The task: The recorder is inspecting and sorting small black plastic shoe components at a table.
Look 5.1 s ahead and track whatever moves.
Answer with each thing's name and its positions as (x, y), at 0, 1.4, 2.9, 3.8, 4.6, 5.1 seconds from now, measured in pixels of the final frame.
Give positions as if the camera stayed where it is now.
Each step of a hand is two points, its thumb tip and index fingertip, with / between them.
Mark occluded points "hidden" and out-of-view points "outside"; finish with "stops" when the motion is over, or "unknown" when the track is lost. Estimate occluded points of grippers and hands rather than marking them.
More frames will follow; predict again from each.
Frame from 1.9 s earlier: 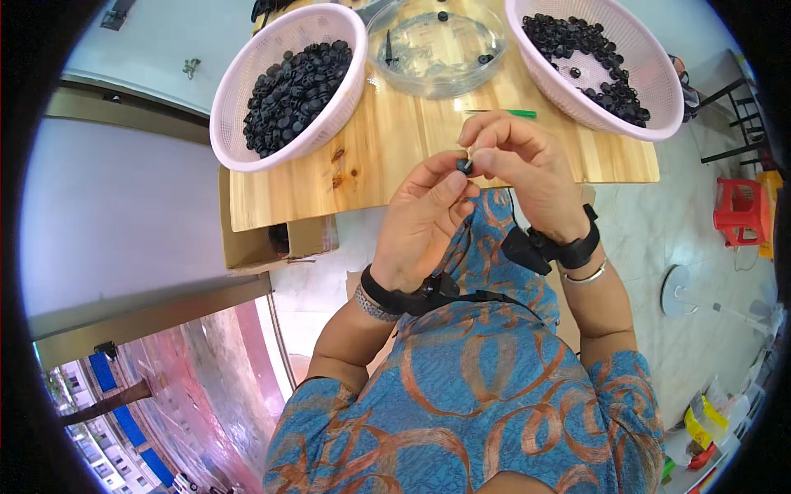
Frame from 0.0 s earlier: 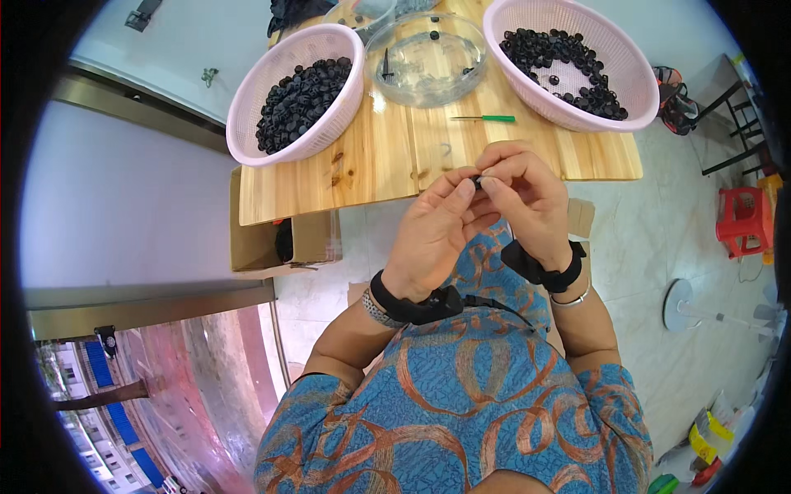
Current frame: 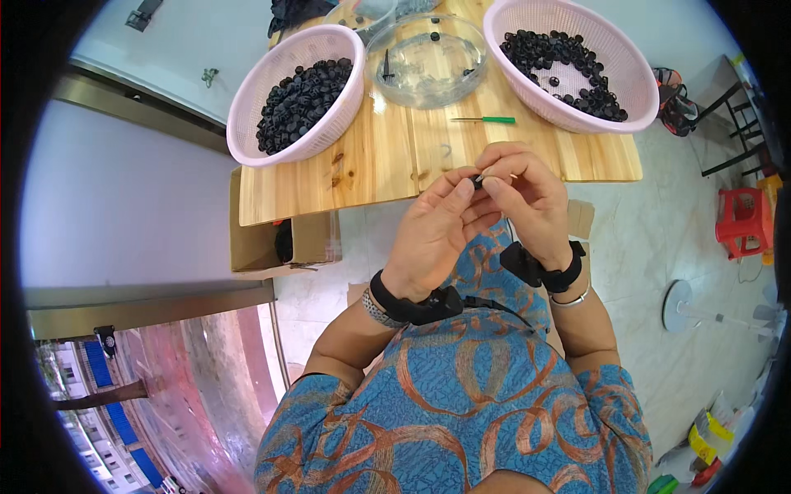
small black plastic cap: (477, 182) (446, 150) (476, 216) (482, 212) (446, 207) (451, 205)
small black plastic ring housing: hidden (510, 69) (481, 214) (487, 211) (564, 182) (560, 184)
tiny metal spring clip: (481, 180) (447, 145) hidden hidden hidden hidden
left hand: (461, 183)/(481, 171) (436, 160)/(446, 144) (459, 211)/(483, 198) (466, 211)/(482, 199) (431, 206)/(438, 193) (437, 202)/(447, 192)
right hand: (492, 185)/(491, 177) (526, 81)/(524, 72) (485, 226)/(478, 203) (489, 222)/(480, 199) (577, 189)/(566, 166) (564, 200)/(558, 170)

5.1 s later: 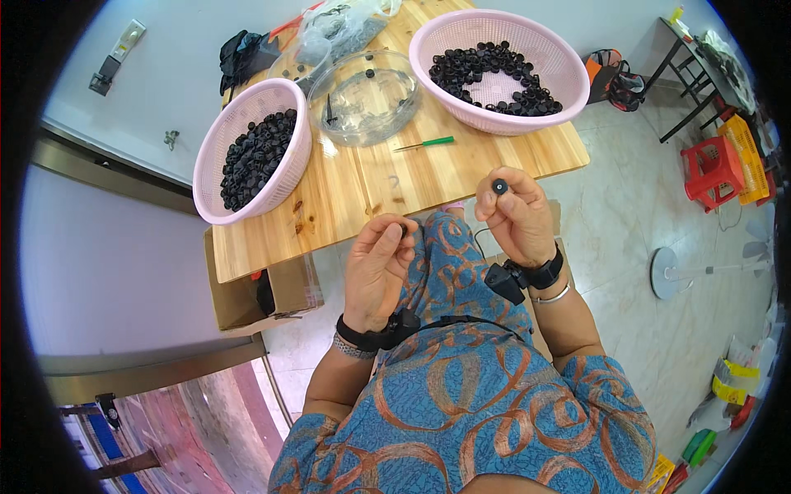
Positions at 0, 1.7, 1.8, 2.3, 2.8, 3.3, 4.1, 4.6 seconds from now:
small black plastic cap: (403, 230) (462, 226) (462, 227) (419, 209) (415, 210) (408, 213) (422, 217) (427, 222)
small black plastic ring housing: (499, 186) (467, 224) (467, 225) (470, 210) (445, 216) (430, 217) (434, 221) (435, 223)
left hand: (390, 229)/(397, 219) (447, 227)/(462, 221) (448, 227)/(463, 221) (407, 218)/(422, 195) (401, 219)/(411, 196) (395, 224)/(404, 200) (410, 227)/(419, 202) (422, 235)/(424, 210)
right hand: (506, 200)/(494, 174) (465, 238)/(460, 214) (464, 239)/(461, 215) (471, 224)/(468, 203) (446, 230)/(445, 209) (436, 228)/(439, 211) (441, 229)/(450, 218) (443, 234)/(452, 219)

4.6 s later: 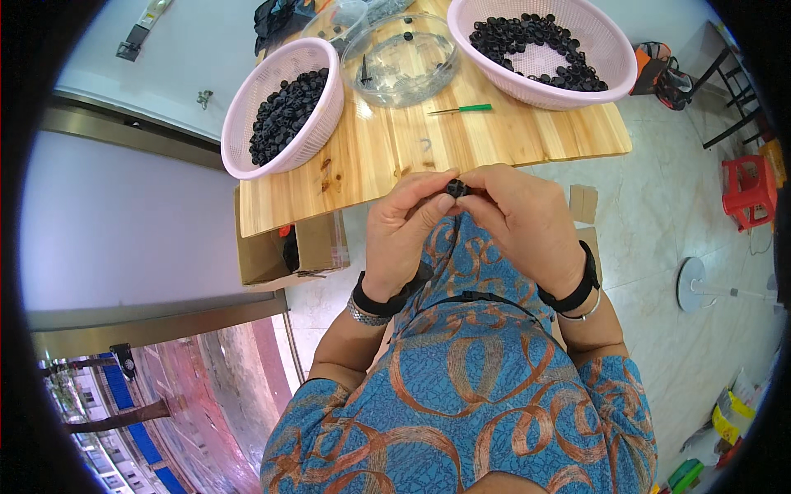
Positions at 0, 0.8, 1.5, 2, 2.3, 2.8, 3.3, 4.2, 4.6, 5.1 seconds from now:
small black plastic cap: (454, 188) (451, 198) (459, 233) (452, 217) (423, 193) (399, 173) (419, 171) (423, 171) (425, 177) (430, 187)
small black plastic ring housing: (462, 190) (456, 199) (463, 233) (456, 216) (428, 193) (403, 172) (422, 171) (432, 173) (434, 177) (440, 175)
left hand: (448, 201)/(452, 176) (447, 211)/(454, 187) (445, 237)/(459, 220) (437, 220)/(450, 203) (401, 190)/(422, 179) (375, 167)/(398, 158) (401, 168)/(415, 161) (426, 186)/(421, 160) (425, 190)/(422, 165) (414, 184)/(428, 169)
right hand: (470, 203)/(480, 187) (468, 209)/(478, 197) (463, 253)/(474, 227) (451, 239)/(469, 213) (445, 214)/(448, 188) (408, 190)/(395, 152) (428, 180)/(419, 165) (444, 187)/(435, 163) (446, 188)/(437, 167) (454, 188)/(453, 164)

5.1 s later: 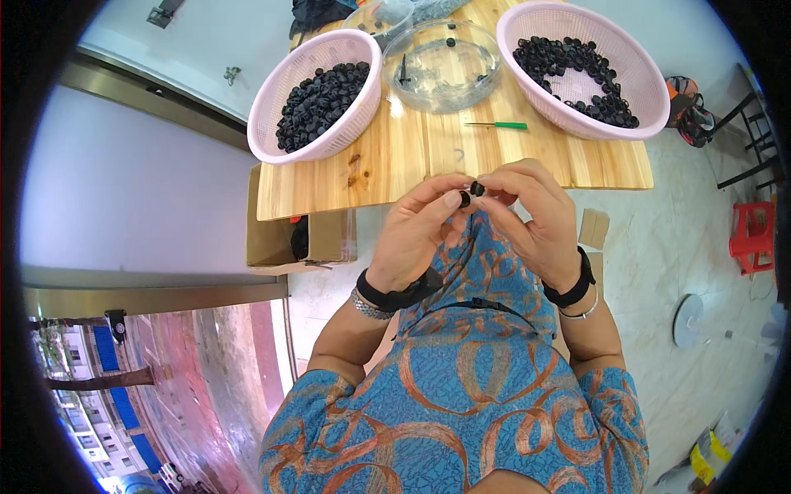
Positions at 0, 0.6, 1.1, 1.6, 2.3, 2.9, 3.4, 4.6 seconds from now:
small black plastic cap: (463, 199) (474, 206) (473, 212) (462, 202) (468, 199) (445, 194) (461, 197) (471, 206)
small black plastic ring housing: (477, 189) (481, 205) (480, 213) (493, 198) (509, 201) (461, 197) (469, 200) (477, 207)
left hand: (448, 193)/(463, 181) (460, 200)/(475, 193) (460, 212)/(476, 201) (450, 206)/(462, 188) (459, 210)/(462, 183) (434, 205)/(443, 179) (448, 207)/(456, 181) (460, 218)/(467, 195)
right hand: (489, 203)/(492, 181) (481, 221)/(490, 196) (484, 226)/(486, 202) (495, 210)/(489, 185) (514, 213)/(499, 192) (470, 212)/(473, 189) (478, 216)/(482, 191) (483, 221)/(490, 208)

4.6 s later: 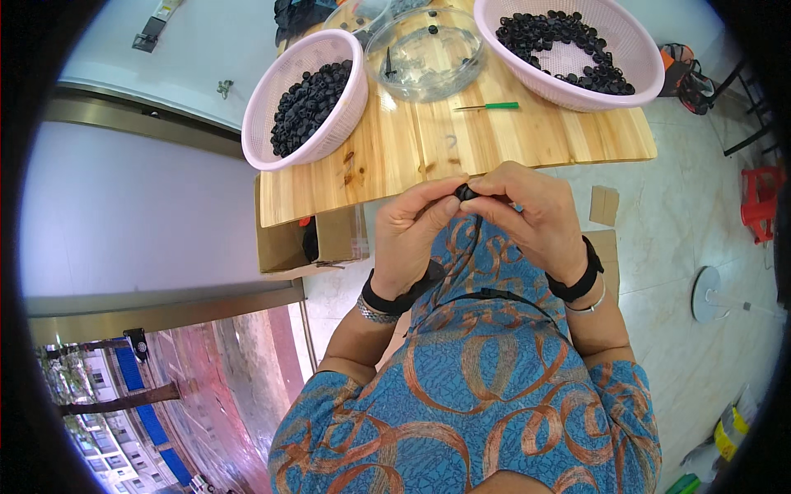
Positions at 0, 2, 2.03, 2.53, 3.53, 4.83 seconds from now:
small black plastic cap: (463, 193) (457, 194) (457, 194) (438, 168) (354, 18) hidden
small black plastic ring housing: (470, 193) (461, 194) (461, 194) (442, 169) (354, 18) hidden
left hand: (454, 206)/(459, 181) (442, 185)/(454, 162) (441, 185)/(454, 161) (419, 170)/(438, 155) (340, 15)/(345, 12) (339, 45)/(353, 39)
right hand: (475, 207)/(482, 193) (463, 208)/(456, 182) (462, 207)/(457, 182) (456, 193)/(450, 152) (493, 155)/(494, 144) (465, 36)/(461, 26)

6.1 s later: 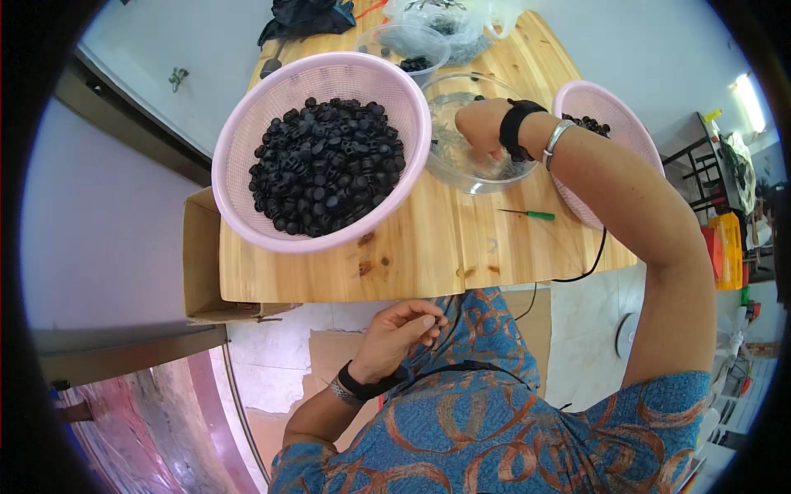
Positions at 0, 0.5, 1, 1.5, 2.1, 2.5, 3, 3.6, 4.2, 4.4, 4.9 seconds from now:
small black plastic cap: (438, 322) (447, 322) (450, 323) (452, 319) (468, 278) (500, 172) (492, 144) (534, 205) (540, 250) (542, 257) (564, 276)
tiny metal spring clip: hidden hidden hidden (478, 145) (489, 139) (513, 169) (535, 104) (548, 215) (552, 259) (553, 263) (568, 276)
left hand: (428, 319)/(437, 312) (440, 320)/(449, 316) (440, 322)/(450, 316) (441, 317)/(452, 312) (456, 276)/(469, 267) (492, 173)/(496, 163) (489, 138)/(490, 135) (516, 203)/(521, 200) (523, 260)/(532, 236) (525, 267)/(534, 243) (549, 282)/(555, 261)
right hand: (488, 159)/(494, 152) (490, 154)/(492, 144) (488, 153)/(487, 142) (486, 138)/(491, 135) (495, 130)/(496, 130) (523, 158)/(521, 155) (545, 117)/(541, 116) (558, 223)/(558, 211) (559, 270)/(565, 259) (558, 272)/(565, 262) (578, 286)/(584, 278)

